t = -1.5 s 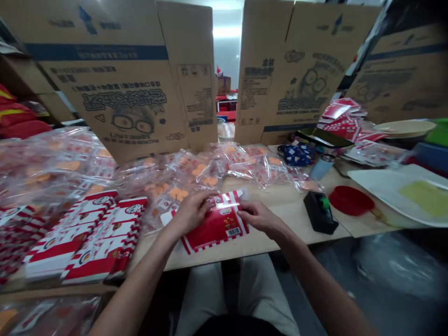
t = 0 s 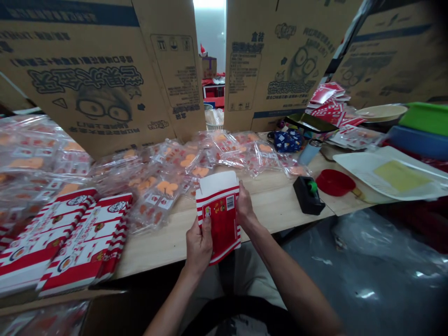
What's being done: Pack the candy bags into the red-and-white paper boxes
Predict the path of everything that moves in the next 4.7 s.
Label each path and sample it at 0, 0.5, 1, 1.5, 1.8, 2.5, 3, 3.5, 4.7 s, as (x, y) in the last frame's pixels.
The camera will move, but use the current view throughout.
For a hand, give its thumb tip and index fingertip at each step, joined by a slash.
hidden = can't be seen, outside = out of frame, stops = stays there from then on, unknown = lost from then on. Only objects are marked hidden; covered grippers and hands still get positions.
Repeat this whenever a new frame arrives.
red-and-white paper box: (220, 217) (220, 210) (224, 228) (216, 263) (216, 263) (213, 264) (215, 268) (217, 268) (216, 272)
left hand: (209, 218)/(215, 219) (213, 219)/(212, 219) (213, 222)/(215, 222) (194, 221)/(191, 210) (195, 222)/(199, 224) (202, 225)/(199, 218) (194, 226)/(194, 214) (203, 225)/(203, 217) (206, 225)/(205, 216)
right hand: (241, 178)/(228, 192) (242, 179)/(234, 197) (234, 197)/(234, 192) (228, 217)/(228, 220) (229, 216)/(229, 214) (223, 226)/(216, 216) (227, 224)/(212, 218) (225, 222)/(211, 216) (221, 224)/(217, 223)

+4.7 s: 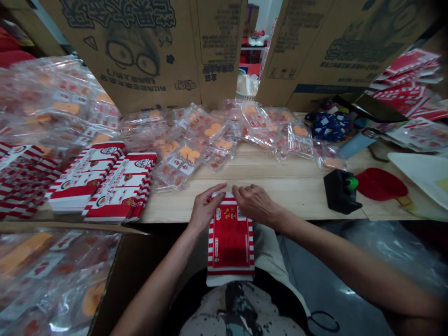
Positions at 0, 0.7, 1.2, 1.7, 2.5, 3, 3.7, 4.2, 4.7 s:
red-and-white paper box: (230, 239) (233, 238) (234, 238) (234, 238) (234, 243) (246, 184) (243, 184) (236, 186) (232, 187)
left hand: (227, 195)/(225, 187) (216, 190)/(221, 192) (224, 198)/(222, 195) (220, 192)/(221, 195) (228, 212)/(224, 205) (241, 183)/(222, 155) (225, 170)/(216, 164) (215, 178)/(206, 162) (210, 173)/(214, 162)
right hand: (240, 198)/(235, 196) (242, 203)/(232, 200) (248, 202)/(237, 200) (248, 201)/(239, 200) (252, 211)/(248, 209) (279, 186)/(274, 176) (269, 182)/(267, 168) (266, 182)/(254, 168) (259, 178)/(248, 173)

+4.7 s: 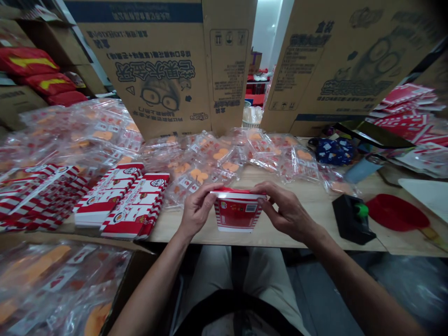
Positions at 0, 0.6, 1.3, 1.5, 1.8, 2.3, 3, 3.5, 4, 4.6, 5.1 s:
red-and-white paper box: (237, 210) (232, 256) (233, 260) (233, 260) (233, 266) (232, 264) (230, 263) (238, 267) (271, 258) (266, 253) (253, 229)
left hand: (218, 196)/(222, 186) (231, 221)/(223, 193) (228, 225)/(228, 214) (224, 225)/(223, 215) (227, 230)/(224, 224) (226, 230)/(226, 221) (225, 233)/(224, 222) (234, 234)/(235, 230) (271, 228)/(263, 227) (267, 226)/(258, 217) unknown
right hand: (262, 202)/(251, 197) (235, 213)/(224, 215) (249, 227)/(238, 212) (254, 227)/(251, 221) (251, 229)/(251, 229) (249, 224)/(251, 223) (251, 230)/(250, 223) (258, 234)/(256, 236) (370, 222)/(368, 220) (364, 222)/(364, 224) (302, 206)/(288, 190)

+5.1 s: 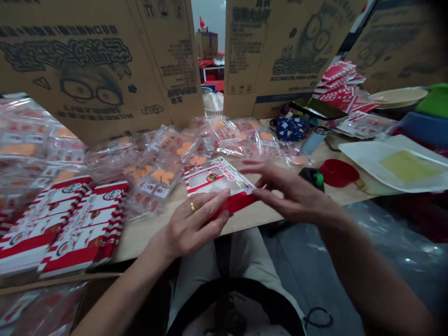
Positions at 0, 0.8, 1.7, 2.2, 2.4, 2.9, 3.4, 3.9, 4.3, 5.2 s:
red-and-white paper box: (222, 222) (213, 202) (211, 200) (205, 195) (206, 191) (204, 204) (206, 201) (205, 197) (203, 187) (202, 198)
right hand: (255, 191)/(241, 179) (230, 221)/(229, 223) (229, 216)/(221, 208) (221, 205)/(218, 207) (218, 209)/(216, 208) (219, 208)/(205, 195) (216, 205)/(206, 196) (213, 196)/(211, 195) (217, 169)/(209, 162) (215, 174)/(205, 179)

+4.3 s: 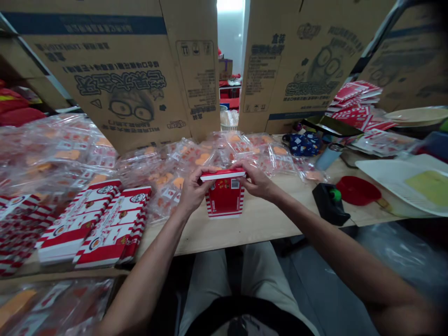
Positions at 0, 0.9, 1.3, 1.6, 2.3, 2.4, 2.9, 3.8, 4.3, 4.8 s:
red-and-white paper box: (225, 193) (225, 203) (220, 202) (222, 202) (254, 198) (255, 198) (255, 198) (257, 202) (254, 202) (250, 206)
left hand: (217, 179)/(215, 173) (202, 182)/(204, 172) (198, 191)/(203, 187) (213, 199)/(212, 194) (254, 190)/(261, 181) (258, 187)/(262, 179) (259, 185)/(258, 178) (252, 193)/(259, 186) (252, 196)/(261, 193) (255, 192)/(254, 193)
right hand: (238, 178)/(231, 171) (238, 182)/(228, 186) (237, 190)/(235, 188) (243, 193)/(237, 192) (338, 203)/(332, 197) (344, 205)/(341, 207) (337, 208)/(338, 209) (269, 192)/(263, 177) (258, 191)/(259, 177) (256, 203)/(267, 180)

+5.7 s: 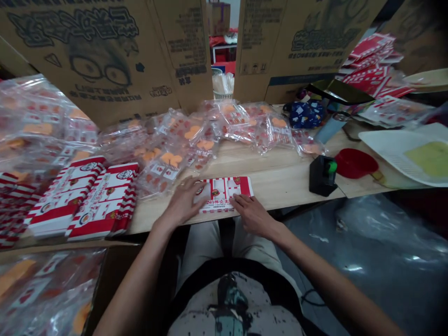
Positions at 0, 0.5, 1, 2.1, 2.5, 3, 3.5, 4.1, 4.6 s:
red-and-white paper box: (224, 194) (198, 187) stops
clear candy bag: (279, 131) (279, 131) (269, 141) (286, 185) (269, 183) (253, 176) (253, 179) (271, 189) (274, 195)
left hand: (208, 197)/(209, 181) (225, 206)/(224, 185) (207, 200)/(206, 182) (238, 186)/(237, 184) (239, 174)/(238, 175) (233, 169)/(232, 171) (240, 173)/(240, 179) (256, 194)/(255, 188) (257, 178)/(260, 171)
right hand: (244, 215)/(230, 199) (254, 165)/(251, 157) (259, 158)/(258, 153) (295, 203)/(287, 185) (291, 184)/(288, 174) (243, 199)/(236, 167) (245, 191)/(241, 164) (263, 167)/(260, 163) (263, 154)/(265, 164)

